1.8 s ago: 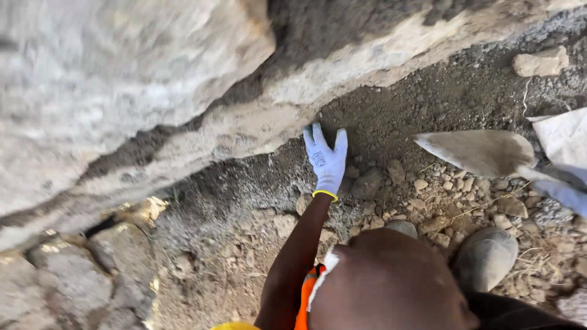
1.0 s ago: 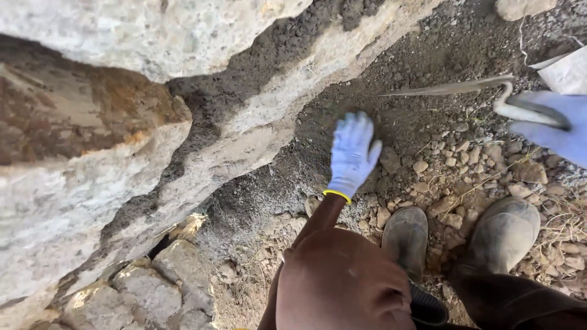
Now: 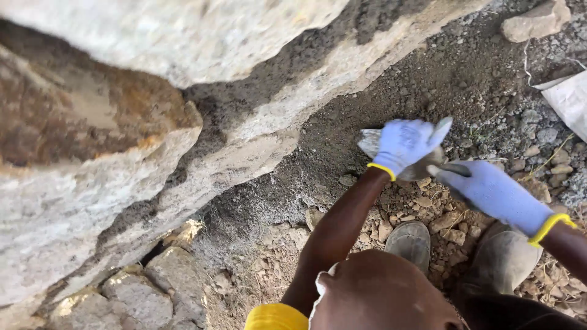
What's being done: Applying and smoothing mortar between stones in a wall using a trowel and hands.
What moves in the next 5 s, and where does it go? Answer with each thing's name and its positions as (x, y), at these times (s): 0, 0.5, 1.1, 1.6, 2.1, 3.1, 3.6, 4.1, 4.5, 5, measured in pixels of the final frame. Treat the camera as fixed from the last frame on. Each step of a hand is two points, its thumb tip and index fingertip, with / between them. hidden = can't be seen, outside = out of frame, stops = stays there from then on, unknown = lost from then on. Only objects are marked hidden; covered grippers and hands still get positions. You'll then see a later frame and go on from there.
metal masonry trowel: (422, 163) (416, 166) (413, 172) (421, 157) (403, 159) (412, 125) (449, 91) (440, 93) (433, 87) (433, 89)
left hand: (455, 138)/(440, 144) (444, 132)/(418, 149) (443, 135)/(418, 149) (450, 161)/(420, 154) (429, 148)/(416, 147) (406, 122)/(400, 118) (437, 98)/(443, 80) (422, 93)/(419, 88) (430, 96)/(422, 76) (425, 96)/(427, 75)
right hand: (446, 178)/(447, 184) (432, 181)/(428, 177) (425, 187)/(425, 185) (441, 200)/(440, 184) (431, 181)/(421, 173) (432, 163)/(430, 144) (479, 129)/(478, 113) (467, 128)/(464, 118) (450, 122)/(451, 108) (451, 121)/(466, 135)

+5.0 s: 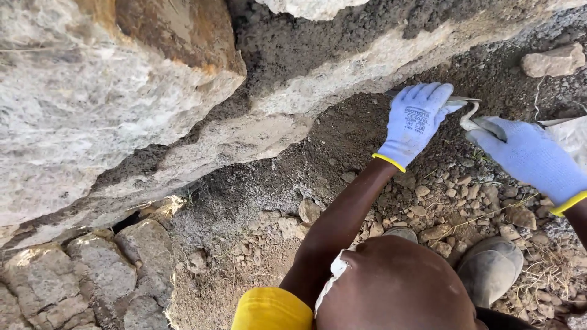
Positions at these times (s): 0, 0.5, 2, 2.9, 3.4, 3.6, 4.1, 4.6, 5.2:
metal masonry trowel: (457, 101) (457, 102) (458, 101) (478, 147) (466, 127) (462, 159) (454, 132) (505, 161) (444, 154)
left hand: (446, 108)/(452, 87) (447, 111)/(451, 89) (459, 106)/(449, 85) (510, 136)/(487, 125) (476, 132)/(462, 120) (472, 158)/(453, 151) (461, 141)/(455, 120) (525, 154)/(501, 146) (461, 129)/(433, 140)
right hand: (469, 131)/(479, 148) (468, 132)/(477, 127) (472, 132)/(483, 120) (508, 178)/(493, 172) (473, 171)/(476, 152) (481, 199)/(486, 174) (460, 174)/(465, 158) (522, 204)/(524, 178) (454, 187)/(457, 171)

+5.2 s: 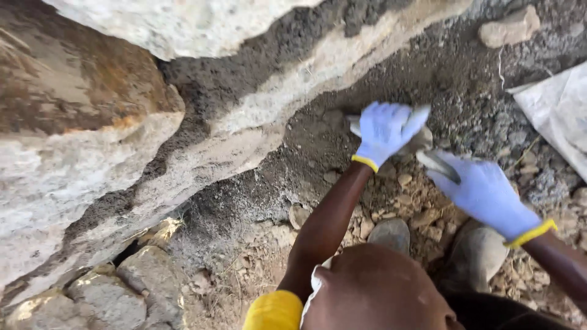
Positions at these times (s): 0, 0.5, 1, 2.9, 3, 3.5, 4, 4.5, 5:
metal masonry trowel: (417, 142) (408, 145) (420, 133) hidden (425, 124) (419, 123) (418, 115) (415, 141) (452, 113)
left hand: (429, 116)/(405, 129) (441, 111)/(414, 130) (416, 143)/(406, 129) (387, 167)/(380, 153) (388, 164)/(382, 154) (368, 153)/(361, 141) (355, 146)/(345, 130) (361, 150)/(344, 128) (365, 160)/(358, 144)
right hand: (431, 174)/(432, 157) (444, 151)/(438, 158) (442, 176)/(441, 151) unknown

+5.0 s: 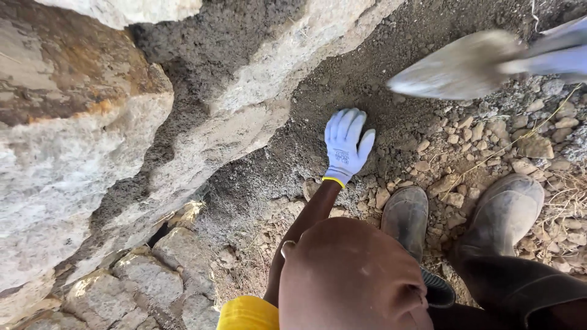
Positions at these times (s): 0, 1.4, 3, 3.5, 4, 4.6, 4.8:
metal masonry trowel: (468, 66) (438, 77) hidden (435, 98) (455, 76) (414, 129) (416, 128)
right hand: (456, 81)/(472, 69) (482, 83)/(487, 81) unknown

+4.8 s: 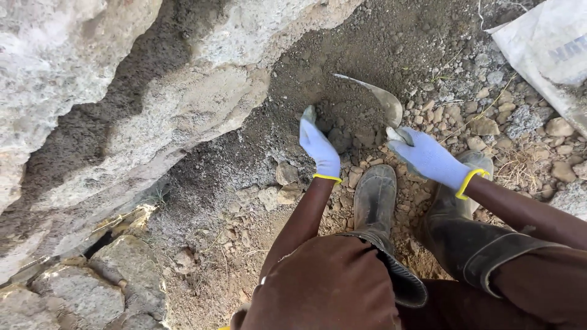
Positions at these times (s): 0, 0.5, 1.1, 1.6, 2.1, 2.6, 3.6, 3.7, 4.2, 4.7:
metal masonry trowel: (385, 101) (383, 113) outside (574, 55) (352, 92) (388, 96) (414, 56) (407, 64) (387, 88) (368, 120)
left hand: (306, 117)/(310, 106) (319, 114)/(316, 103) outside (275, 118)/(267, 109) (289, 121)/(279, 114) (319, 125)/(317, 112) (336, 112)/(330, 95) (336, 112)/(329, 95) (329, 124)/(312, 111) (328, 115)/(319, 105)
right hand: (394, 147)/(397, 143) (393, 150)/(391, 148) outside (530, 107)/(534, 97) (385, 119)/(376, 105) (417, 122)/(411, 112) (430, 101)/(427, 95) (426, 108)/(424, 102) (406, 124)/(411, 134) (390, 152)/(390, 148)

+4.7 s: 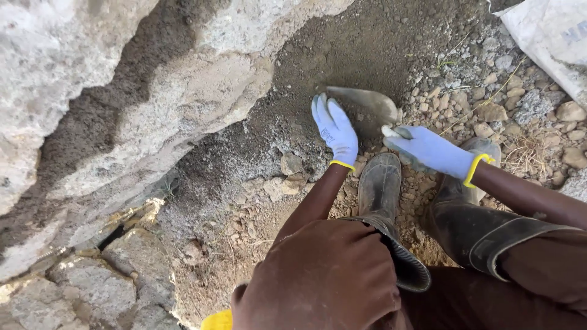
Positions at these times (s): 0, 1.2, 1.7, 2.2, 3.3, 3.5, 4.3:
metal masonry trowel: (371, 105) hidden (423, 61) (399, 90) (397, 118) (410, 106) (568, 57)
small tan stone chip: hidden hidden hidden hidden (392, 123) (402, 115) (269, 97)
left hand: (331, 101)/(322, 92) (319, 102)/(320, 91) (363, 122)/(360, 108) (328, 109)/(314, 98) (357, 108)/(351, 90) (407, 123)/(392, 109) (266, 95)/(265, 96)

